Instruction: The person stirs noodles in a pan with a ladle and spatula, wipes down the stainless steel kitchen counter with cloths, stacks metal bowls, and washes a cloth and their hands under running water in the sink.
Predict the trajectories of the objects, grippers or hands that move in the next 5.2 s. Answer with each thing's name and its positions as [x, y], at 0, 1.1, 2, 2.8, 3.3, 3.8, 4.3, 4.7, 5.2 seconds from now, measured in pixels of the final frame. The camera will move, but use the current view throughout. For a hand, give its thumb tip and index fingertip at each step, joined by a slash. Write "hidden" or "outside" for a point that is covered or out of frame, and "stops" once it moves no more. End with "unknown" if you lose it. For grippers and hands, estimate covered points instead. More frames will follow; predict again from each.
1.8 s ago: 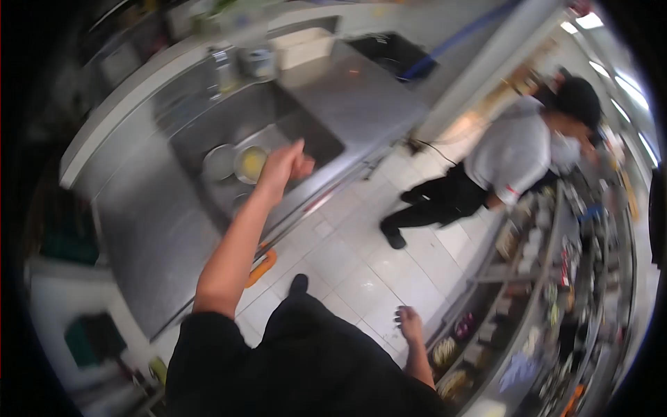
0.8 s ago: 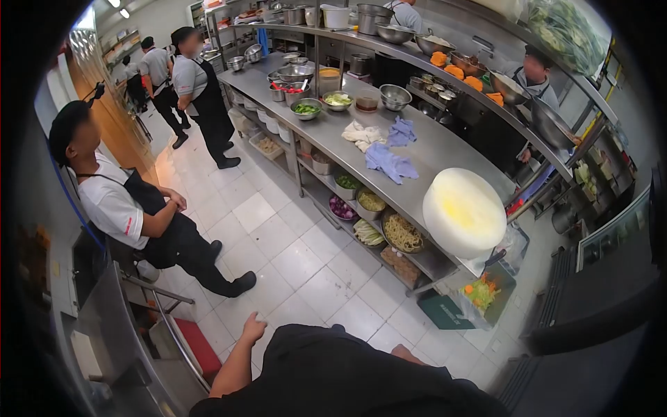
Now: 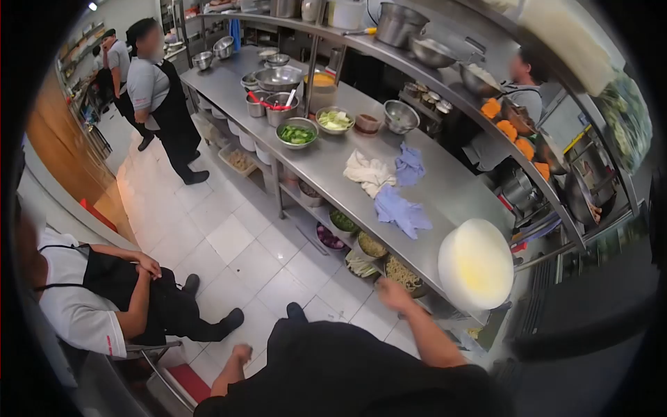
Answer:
blue cloth: [400, 212] [363, 135] [358, 101] hidden hidden [398, 131] [396, 197] [415, 212] [395, 195]
left hand: [250, 352]/[250, 352] [240, 229]/[239, 229] [241, 223]/[240, 225] [241, 213]/[241, 216] [244, 228]/[244, 231] [245, 183]/[245, 185] [278, 176]/[278, 176] [281, 192]/[279, 194] [253, 195]/[250, 196]
right hand: [381, 291]/[384, 277] [363, 113]/[362, 110] [352, 107]/[351, 96] [341, 114]/[340, 109] [351, 92]/[353, 86] [405, 119]/[409, 118] [377, 195]/[395, 193] [401, 203]/[419, 209] [381, 192]/[399, 191]

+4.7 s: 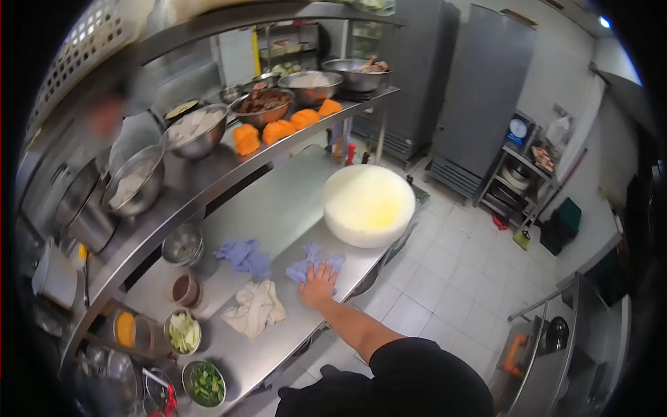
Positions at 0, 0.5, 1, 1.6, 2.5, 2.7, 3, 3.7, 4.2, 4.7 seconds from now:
blue cloth: [314, 267] [291, 288] [293, 295] stops
left hand: [275, 403]/[274, 404] outside outside outside outside outside outside outside outside outside
right hand: [303, 282]/[312, 262] [287, 303]/[288, 282] [241, 374]/[231, 363] outside outside outside outside outside outside outside

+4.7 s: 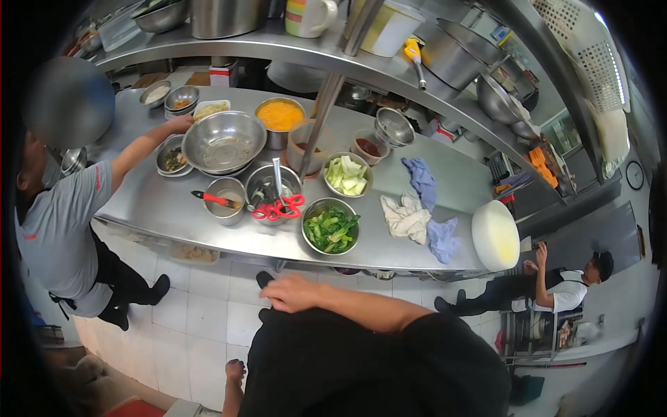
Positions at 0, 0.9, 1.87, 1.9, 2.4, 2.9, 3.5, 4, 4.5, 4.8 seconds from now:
white cloth: [405, 218] [390, 208] [378, 233] [375, 242] [191, 285] [155, 213] [91, 193] [66, 192] [68, 196] [100, 170]
left hand: [241, 358]/[242, 360] [297, 316]/[290, 313] [286, 355]/[279, 356] [281, 354]/[275, 355] [243, 373]/[240, 371] [249, 398]/[252, 399] [121, 343]/[122, 343] [131, 344]/[137, 348] [62, 242]/[62, 241] [61, 178]/[59, 177]
right hand: [275, 295]/[267, 291] [388, 218]/[392, 200] [384, 254]/[380, 241] [383, 259]/[377, 247] [202, 283]/[188, 275] [153, 244]/[141, 212] [90, 214]/[83, 192] [67, 205]/[59, 193] [67, 206]/[60, 196] [92, 184]/[92, 166]

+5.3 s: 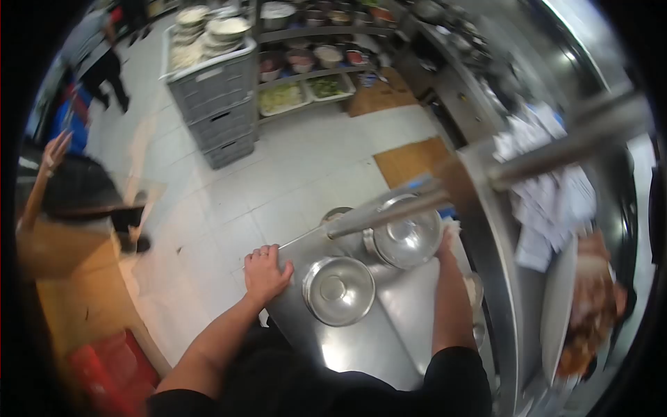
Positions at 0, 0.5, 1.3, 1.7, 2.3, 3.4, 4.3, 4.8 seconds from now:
white cloth: [450, 229] [437, 259] [398, 313] stops
steel mixing bowl: hidden hidden hidden [423, 291] [247, 255] [178, 116] [204, 89] [201, 100]
steel mixing bowl: [405, 230] [405, 230] [413, 236] [428, 285] [261, 249] [189, 124] [234, 97] [288, 158]
steel mixing bowl: hidden hidden hidden [419, 290] [247, 258] [182, 118] [201, 89] [199, 101]
left hand: [286, 259]/[273, 245] [287, 260]/[274, 246] [241, 268]/[240, 249] [277, 291]/[283, 271] [217, 260]/[231, 253] [166, 134]/[171, 132] [190, 90]/[211, 86] [195, 100]/[204, 97]
right hand: [429, 238]/[438, 224] [426, 258]/[440, 249] [443, 250]/[442, 255] [431, 318]/[428, 316] [292, 302]/[292, 299] [220, 213]/[229, 202] [213, 73]/[216, 70] [281, 155]/[280, 161]

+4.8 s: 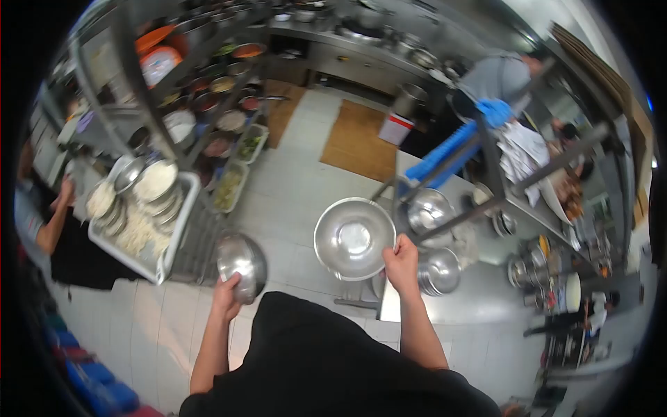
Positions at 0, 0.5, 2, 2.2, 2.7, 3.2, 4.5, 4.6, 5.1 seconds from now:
steel mixing bowl: [241, 267] [254, 262] [273, 249] [269, 248] [265, 259] [351, 227] [415, 294] [397, 285] [338, 265]
steel mixing bowl: [354, 239] [474, 221] [429, 211] [429, 211] [429, 211] [429, 211] hidden hidden hidden
steel mixing bowl: [241, 269] [254, 262] [296, 264] [299, 263] [325, 274] [390, 285] [432, 212] stops
left hand: [239, 272]/[238, 262] [247, 268]/[247, 261] [269, 289]/[246, 251] [270, 296]/[237, 252] [243, 277]/[240, 260] [321, 239]/[321, 210] [398, 290]/[399, 277] [377, 287]/[379, 272] [318, 275]/[315, 263]
right hand: [391, 249]/[396, 252] [485, 242]/[482, 244] [318, 266]/[331, 269] [318, 263]/[332, 268] [320, 255]/[332, 262] [409, 290]/[409, 276] [439, 305]/[436, 300] [447, 294]/[445, 291] [464, 280]/[474, 276]

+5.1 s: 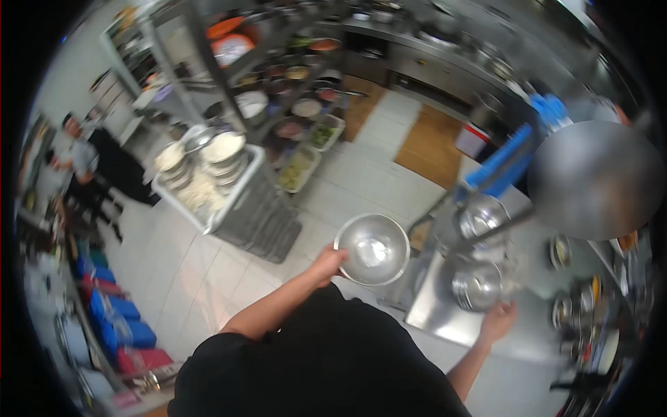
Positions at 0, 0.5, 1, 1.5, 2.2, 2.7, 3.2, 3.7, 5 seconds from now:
white cloth: [512, 273] [512, 273] [512, 273] [512, 273] [512, 273] [523, 277] [533, 366] [550, 352] [543, 354]
steel mixing bowl: [371, 249] [233, 166] [187, 128] hidden hidden hidden hidden hidden hidden
left hand: [347, 253]/[350, 243] [214, 183]/[225, 183] [198, 134]/[199, 137] [386, 328]/[404, 306] [499, 369]/[510, 351] [541, 295]/[543, 278] [544, 368]/[544, 362] [560, 366]/[565, 353] outside
right hand: [500, 300]/[512, 298] [401, 283]/[403, 274] [367, 288]/[371, 279] [377, 405]/[379, 402] outside outside [529, 385]/[526, 381] [563, 367]/[566, 355] [541, 370]/[549, 356]

